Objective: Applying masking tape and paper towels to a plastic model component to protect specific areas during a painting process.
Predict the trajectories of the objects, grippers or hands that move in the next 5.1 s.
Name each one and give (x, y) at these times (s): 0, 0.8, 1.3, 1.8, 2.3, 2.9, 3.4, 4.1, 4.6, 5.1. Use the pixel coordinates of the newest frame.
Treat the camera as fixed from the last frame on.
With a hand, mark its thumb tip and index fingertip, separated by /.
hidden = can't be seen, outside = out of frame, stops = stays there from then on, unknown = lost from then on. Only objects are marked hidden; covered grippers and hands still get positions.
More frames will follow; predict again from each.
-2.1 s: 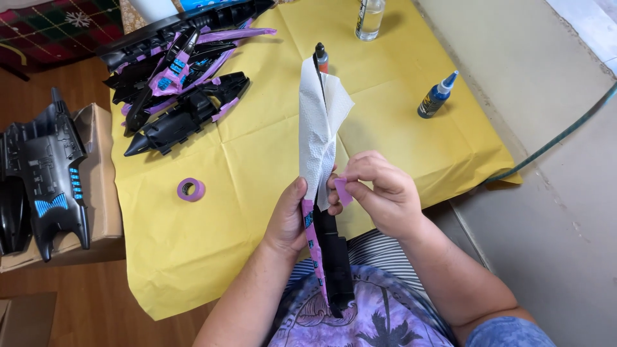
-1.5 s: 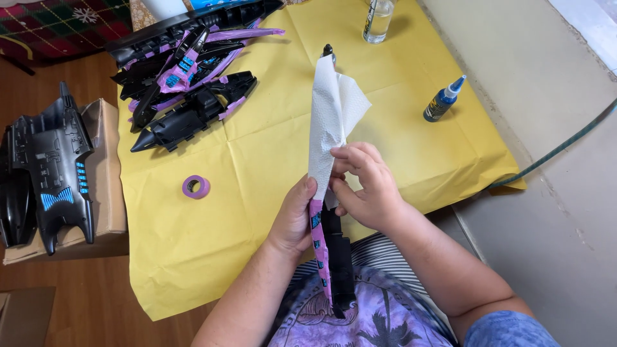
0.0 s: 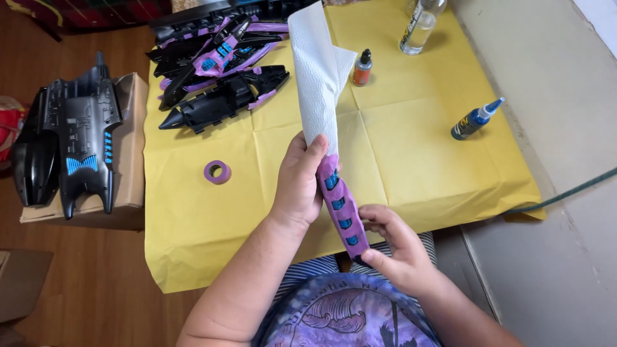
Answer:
long black model part masked with purple tape and paper: (326, 149) (338, 137) (337, 138) (333, 144) (328, 137) (330, 123) stops
left hand: (322, 138)/(324, 138) (336, 152)/(334, 141) (332, 147)/(330, 142) (335, 129)/(329, 131) (339, 115)/(314, 122) outside outside outside outside unknown
right hand: (366, 250)/(360, 214) (369, 230)/(375, 227) (362, 239)/(384, 191) (370, 233)/(387, 188) (371, 226)/(378, 196) (396, 168)/(394, 154) (402, 152)/(394, 143) stops

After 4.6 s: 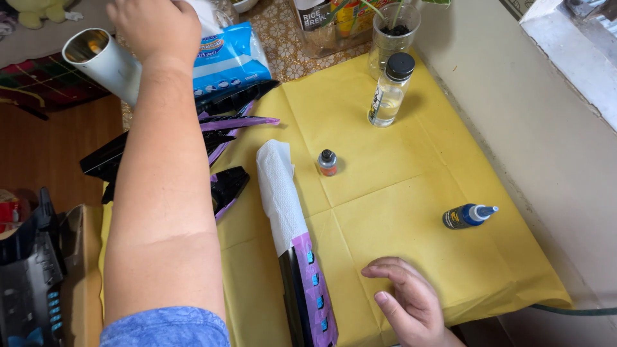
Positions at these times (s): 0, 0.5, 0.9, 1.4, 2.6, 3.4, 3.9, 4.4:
purple masking tape roll: (181, 313) (181, 313) hidden hidden (181, 302) (278, 289) (265, 301) (260, 302)
white paper towel sheet: (205, 17) (213, 129) (222, 264) (243, 306) (245, 345) outside stops
right hand: (380, 291)/(368, 273) (380, 281)/(373, 265) (376, 277)/(373, 261) (321, 334)/(316, 323) outside outside (275, 317)/(265, 310) (267, 316)/(265, 319)

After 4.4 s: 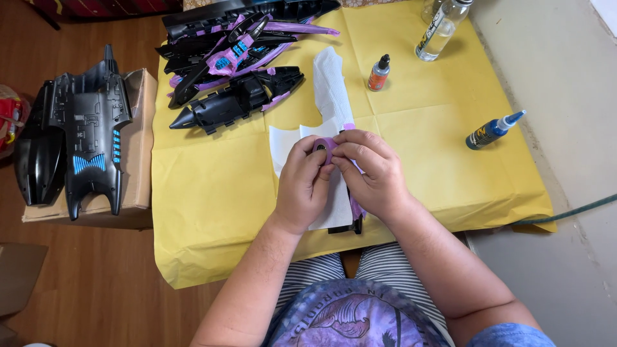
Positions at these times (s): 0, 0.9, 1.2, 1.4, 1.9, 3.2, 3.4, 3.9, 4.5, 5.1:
purple masking tape roll: (324, 149) (323, 152) (319, 149) (322, 150) (319, 157) (311, 175) (299, 166) (227, 168) (220, 172) (220, 172)
long strip of purple tape: hidden hidden hidden hidden (346, 163) hidden hidden (355, 175) (418, 177) (404, 175)
left hand: (332, 161)/(331, 160) (331, 161)/(329, 163) (326, 157)/(321, 163) (328, 160)/(325, 164) (328, 161)/(319, 170) (323, 163)/(309, 183) (308, 154)/(297, 175) (238, 174)/(225, 169) (313, 216)/(332, 182) (317, 213)/(346, 194)
right hand: (334, 152)/(335, 151) (339, 146)/(340, 147) (360, 153)/(359, 139) (333, 162)/(334, 145) (365, 159)/(368, 163) (338, 177)/(336, 180) (358, 171)/(353, 168) (374, 177)/(363, 153) (418, 180)/(425, 154) (401, 180)/(415, 150)

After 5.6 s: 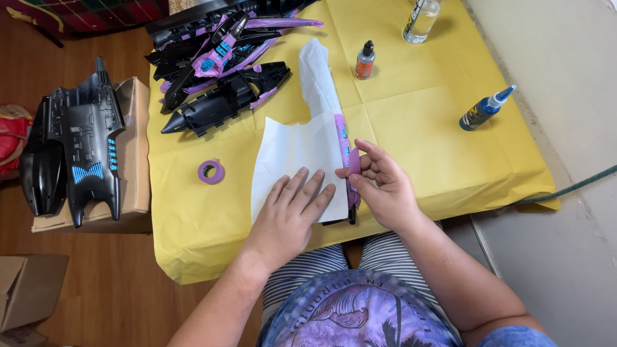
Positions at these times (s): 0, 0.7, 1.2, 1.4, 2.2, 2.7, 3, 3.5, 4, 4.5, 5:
white paper towel sheet: (299, 162) (311, 162) (311, 164) stops
long strip of purple tape: (354, 166) (354, 166) (377, 150) (376, 154) (347, 151) (345, 158) (343, 161) (341, 163) (340, 158) (340, 161) (339, 164)
left hand: (310, 212)/(334, 187) (346, 211)/(340, 151) (346, 216)/(340, 158) (347, 218)/(341, 160) (346, 218)/(336, 154) (345, 219)/(335, 155) (346, 219)/(334, 155) (345, 219)/(334, 155) (346, 219)/(334, 155) (343, 218)/(328, 143) (344, 219)/(328, 143)
right hand: (352, 178)/(357, 141) (352, 178)/(359, 142) (382, 148)/(390, 124) (387, 149)/(386, 139) (342, 147)/(346, 134) (342, 155)/(345, 141) (341, 158)/(343, 145) (335, 164)/(337, 151) (337, 168)/(343, 142) (337, 155)/(355, 115) (336, 140)/(344, 109)

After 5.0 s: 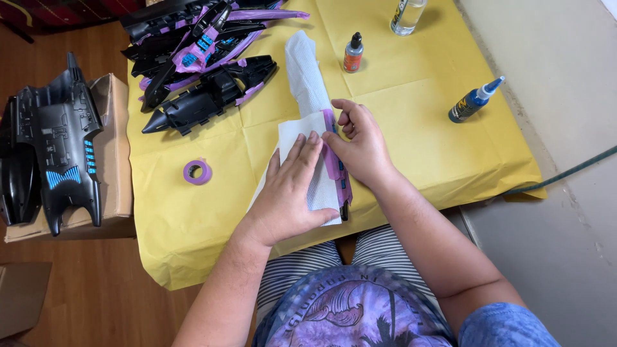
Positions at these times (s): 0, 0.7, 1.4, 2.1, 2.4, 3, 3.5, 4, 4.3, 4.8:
long black model part masked with purple tape and paper: (324, 121) (324, 121) (324, 121) (324, 121) (324, 121) (317, 129) (325, 125) (306, 135) (298, 141) (291, 139)
white paper towel sheet: (300, 167) (300, 167) (300, 167) (301, 167) (296, 165) (295, 164) (312, 176) (280, 175) (276, 178) (283, 170)
long strip of purple tape: (331, 160) (328, 157) (328, 157) (328, 157) (328, 157) (328, 158) (325, 160) (292, 164) (279, 168) (273, 167)
left hand: (337, 216)/(319, 139) (336, 205)/(319, 143) (339, 212)/(326, 171) (343, 223)/(314, 177) (334, 201)/(310, 171) (343, 201)/(308, 164) (298, 190)/(293, 160) (278, 199)/(269, 157) (267, 205)/(251, 167) (279, 198)/(247, 161)
right hand: (327, 136)/(335, 104) (332, 182)/(346, 134) (332, 181)/(342, 139) (333, 179)/(343, 138) (330, 157)/(344, 128) (310, 111)/(318, 109) (328, 99)/(325, 105) (308, 111)/(310, 114) (292, 121)/(303, 130) (348, 115)/(348, 106)

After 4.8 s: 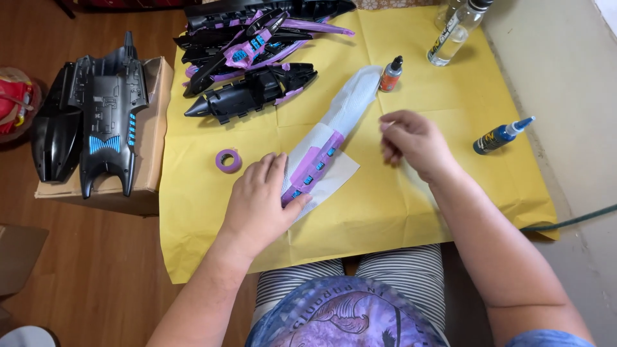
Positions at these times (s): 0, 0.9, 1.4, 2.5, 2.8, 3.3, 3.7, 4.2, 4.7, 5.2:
long black model part masked with purple tape and paper: (328, 141) (349, 136) (355, 135) stops
purple masking tape roll: (228, 161) (228, 161) (228, 161) (319, 230) (325, 234) (332, 239) (235, 192) (218, 188) stops
white paper towel sheet: (316, 169) (342, 161) (336, 163) stops
small bottle with orange label and black cap: (390, 74) (444, 67) (454, 72) (448, 77) stops
long strip of purple tape: (306, 165) (327, 154) (333, 148) (333, 148) (333, 148) (333, 148) (333, 148) (333, 148) hidden hidden
small piece of purple tape: hidden hidden hidden hidden hidden hidden (390, 180) (372, 124) (354, 135) (351, 134)
left hand: (305, 195)/(281, 155) (321, 186)/(315, 144) (296, 164)/(287, 139) (329, 237)/(315, 240) (333, 241)/(317, 246) (340, 247)/(322, 253) (243, 196)/(235, 203) (329, 160)/(322, 138) (341, 157)/(334, 134) (340, 157)/(333, 135)
right hand: (383, 128)/(382, 120) (427, 70)/(447, 54) (444, 77)/(478, 51) (339, 227)/(337, 224) (363, 234)/(360, 217) (346, 249)/(347, 243) (393, 183)/(388, 181) (377, 122)/(376, 118) (359, 129)/(348, 118) (354, 131)/(346, 111)

